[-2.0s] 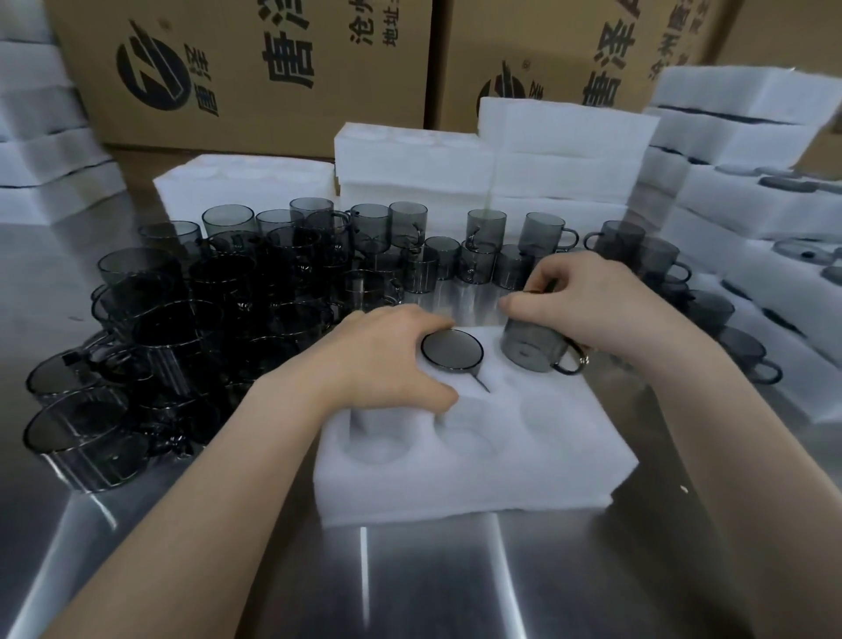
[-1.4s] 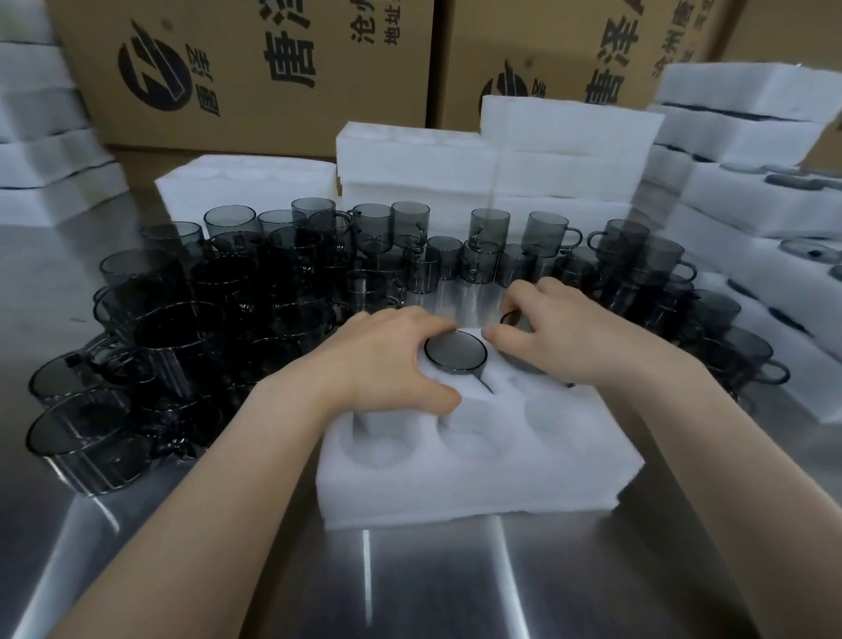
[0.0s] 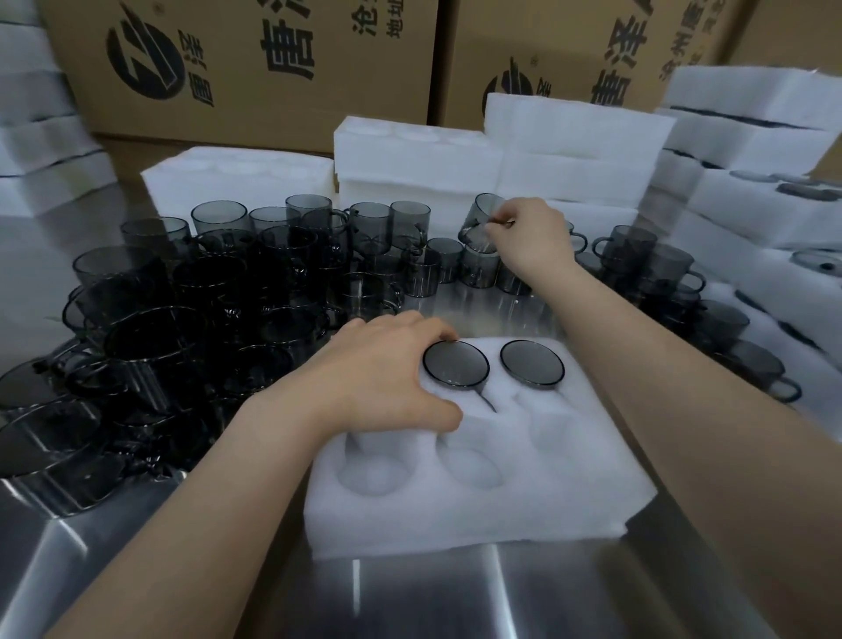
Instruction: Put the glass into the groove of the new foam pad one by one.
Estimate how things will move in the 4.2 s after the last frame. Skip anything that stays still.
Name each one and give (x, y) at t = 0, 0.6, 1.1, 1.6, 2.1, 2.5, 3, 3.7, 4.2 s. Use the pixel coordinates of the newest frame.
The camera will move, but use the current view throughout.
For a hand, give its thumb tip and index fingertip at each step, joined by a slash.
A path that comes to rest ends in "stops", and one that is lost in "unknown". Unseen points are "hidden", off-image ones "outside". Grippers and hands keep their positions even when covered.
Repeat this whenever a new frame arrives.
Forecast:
smoky gray glass mug: (482, 223) (448, 275) (448, 286) (458, 303) (434, 274) (457, 304) (434, 263) (461, 308) (451, 273)
left hand: (459, 417)/(465, 345) (466, 327)/(417, 273) (475, 326)/(465, 271) (473, 345)/(470, 276) (458, 306)/(443, 255) (478, 351)/(470, 277) (460, 298)/(429, 225) (472, 345)/(482, 255) (463, 302)/(460, 242)
right hand: (492, 222)/(486, 226) (454, 283)/(474, 274) (442, 300)/(453, 261) (467, 250)/(481, 276) (460, 293)/(443, 246) (438, 276)/(477, 277) (483, 246)/(451, 236) (480, 240)/(486, 266) (478, 269)/(438, 246)

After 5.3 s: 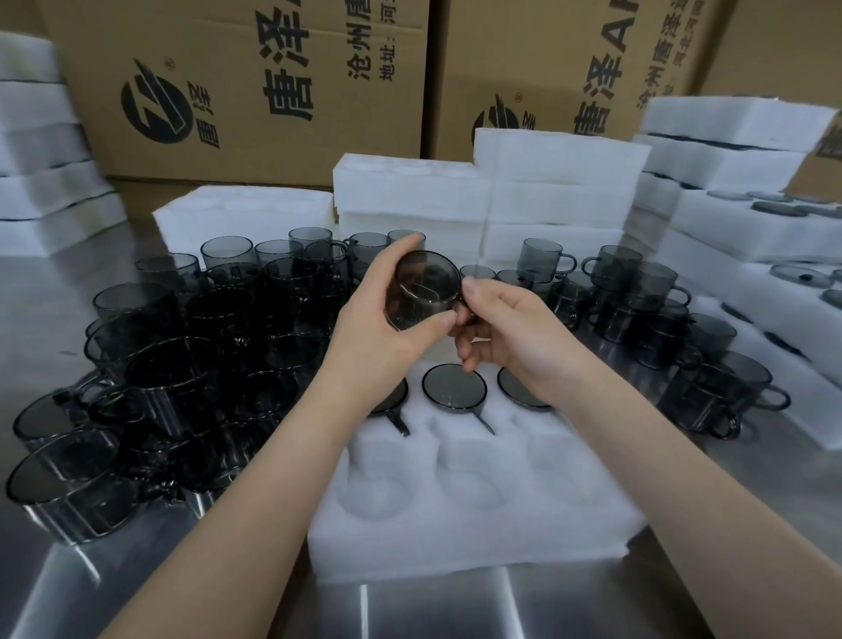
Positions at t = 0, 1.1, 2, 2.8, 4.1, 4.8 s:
smoky gray glass mug: (422, 290) (425, 300) (446, 297) (466, 300) (464, 311) (446, 293)
left hand: (453, 319)/(430, 244) (444, 281)/(431, 284) (442, 290)/(456, 255) (467, 344)/(460, 264) (481, 353)/(462, 248) (469, 327)/(445, 233)
right hand: (461, 281)/(462, 321) (468, 275)/(465, 317) (460, 272)/(434, 276) (483, 258)/(439, 277) (483, 274)/(443, 268) (480, 264)/(431, 264)

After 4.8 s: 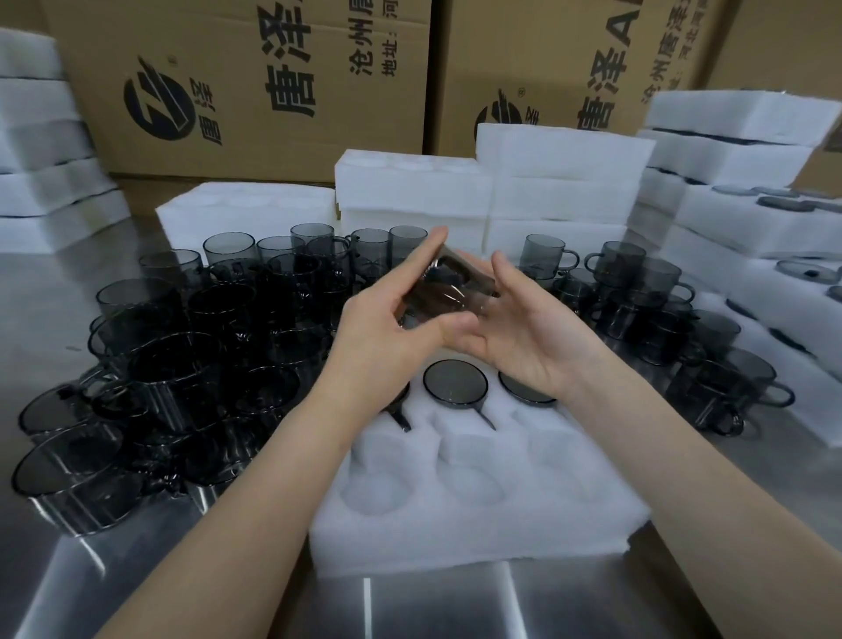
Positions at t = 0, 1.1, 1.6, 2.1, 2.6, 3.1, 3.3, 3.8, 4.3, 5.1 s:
smoky gray glass mug: (447, 289) (353, 443) (355, 473) (376, 469) stops
smoky gray glass mug: (543, 256) (543, 256) (543, 256) (543, 256) (533, 252) (442, 284) (407, 314) (412, 319) (419, 334) (403, 307)
left hand: (470, 323)/(447, 228) (356, 271)/(394, 309) (365, 276)/(398, 311) (408, 312)/(411, 345) (415, 328)/(411, 351) (455, 334)/(412, 260) (455, 340)/(423, 284) (451, 351)/(431, 292) (461, 368)/(449, 287) (446, 341)/(443, 283)
right hand: (481, 259)/(432, 260) (294, 425)/(352, 414) (295, 498)/(329, 378) (504, 265)/(488, 264) (547, 262)/(545, 254) (449, 272)/(452, 285) (401, 309)/(396, 316) (408, 322)/(429, 292) (422, 280)/(451, 300) (406, 322)/(441, 288)

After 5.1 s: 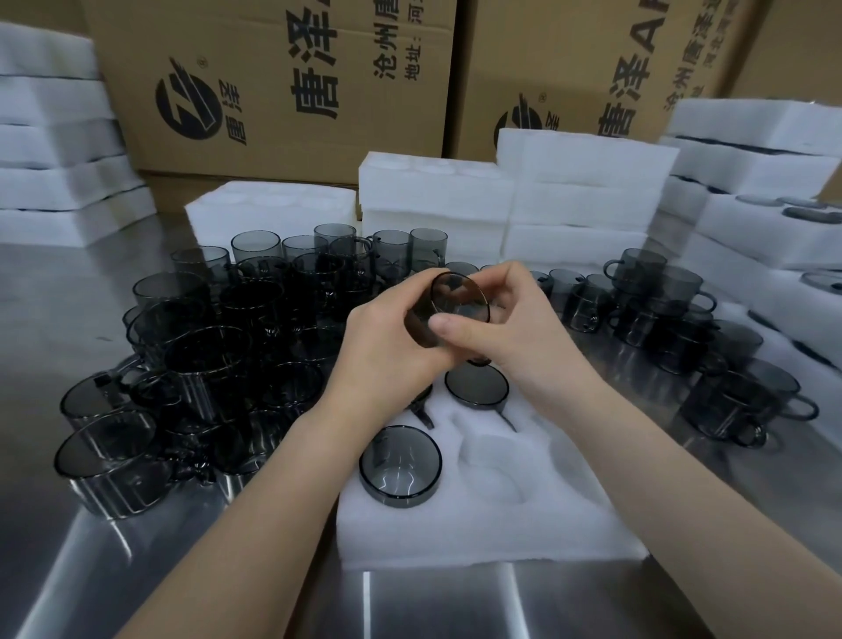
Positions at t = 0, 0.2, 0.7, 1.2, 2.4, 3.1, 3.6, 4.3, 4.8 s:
smoky gray glass mug: (447, 308) (461, 327) (418, 285) (430, 282) (414, 303) (442, 305) (432, 293) (443, 289) (466, 310)
left hand: (470, 343)/(469, 285) (490, 371)/(479, 287) (463, 310)/(424, 245) (448, 296)/(433, 264) (427, 267)/(421, 283) (480, 319)/(441, 248) (464, 309)/(411, 242) (408, 261)/(438, 296) (439, 326)/(463, 258)
right hand: (433, 323)/(466, 291) (436, 289)/(483, 300) (453, 289)/(450, 305) (467, 282)/(465, 322) (453, 292)/(459, 272) (496, 292)/(478, 284) (482, 299)/(461, 252) (427, 311)/(445, 236) (459, 287)/(465, 290)

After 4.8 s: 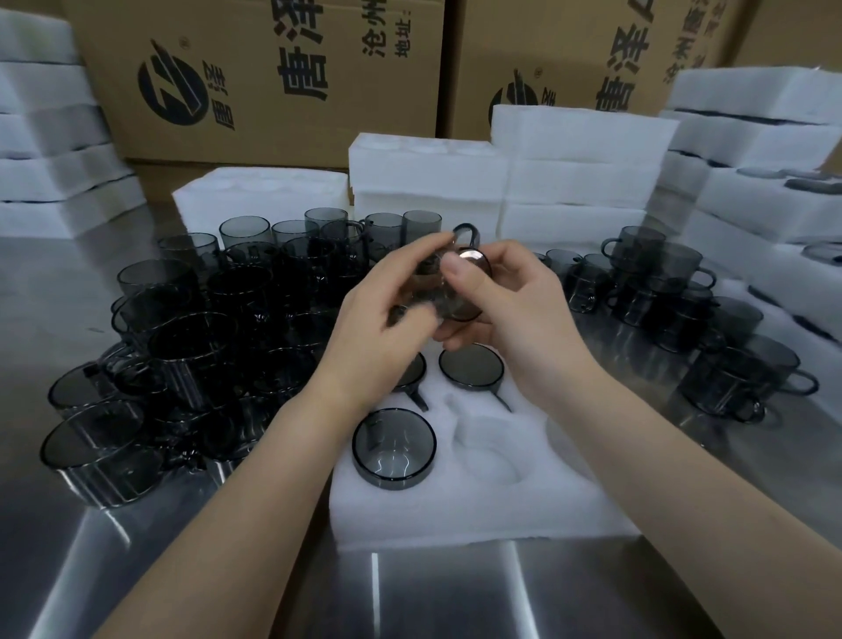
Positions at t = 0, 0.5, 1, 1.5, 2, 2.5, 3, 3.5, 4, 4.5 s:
smoky gray glass mug: (450, 282) (437, 257) (452, 272) (457, 273) (445, 279) (454, 287) (461, 287) (453, 306) (439, 272) (441, 283)
left hand: (431, 306)/(454, 235) (446, 290)/(432, 227) (462, 316)/(444, 240) (468, 313)/(448, 221) (459, 308)/(431, 230) (466, 325)/(469, 245) (477, 330)/(465, 249) (431, 327)/(460, 247) (450, 319)/(436, 247) (455, 321)/(442, 242)
right hand: (450, 264)/(457, 269) (474, 248)/(437, 237) (439, 279)/(463, 269) (499, 234)/(465, 257) (467, 249)/(454, 245) (440, 279)/(441, 253) (487, 240)/(447, 252) (451, 271)/(437, 267) (465, 274)/(442, 237) (430, 314)/(444, 268)

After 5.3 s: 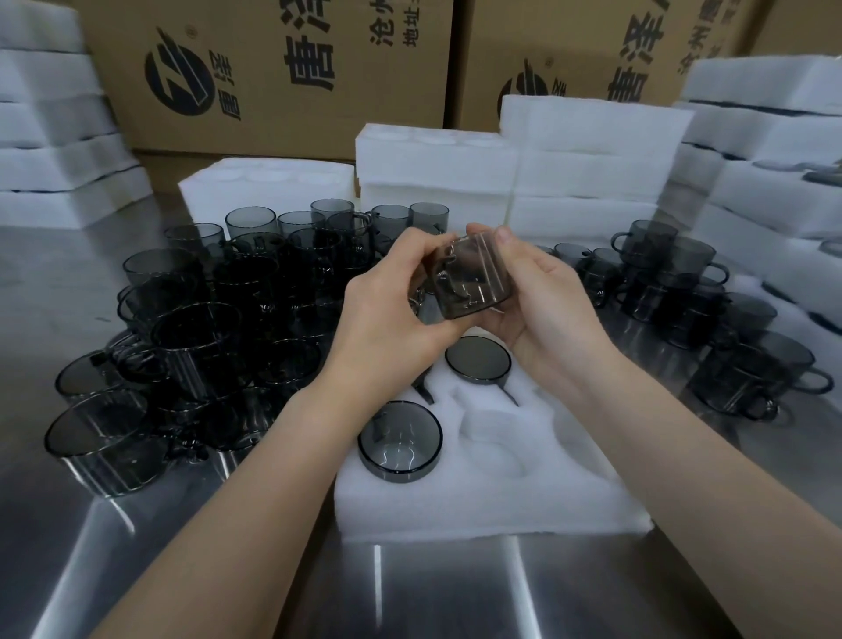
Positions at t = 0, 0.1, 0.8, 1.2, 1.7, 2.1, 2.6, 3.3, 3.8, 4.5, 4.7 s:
smoky gray glass mug: (470, 274) (460, 272) (468, 268) (476, 270) (460, 277) (462, 286) (475, 296) (451, 293) (464, 297) (403, 262) (430, 275)
left hand: (483, 311)/(459, 249) (480, 310)/(452, 250) (484, 314)/(462, 236) (480, 319)/(466, 243) (490, 329)/(450, 204) (474, 323)/(460, 211) (496, 345)/(506, 243) (489, 329)/(447, 210) (490, 347)/(470, 227) (412, 240)/(378, 205) (417, 247)/(394, 210)
right hand: (497, 230)/(460, 234) (493, 225)/(436, 245) (497, 216)/(446, 245) (505, 222)/(454, 239) (469, 246)/(436, 231) (472, 234)/(439, 249) (484, 249)/(488, 217) (452, 278)/(457, 259) (466, 257)/(461, 260) (443, 292)/(446, 208) (413, 330)/(422, 228)

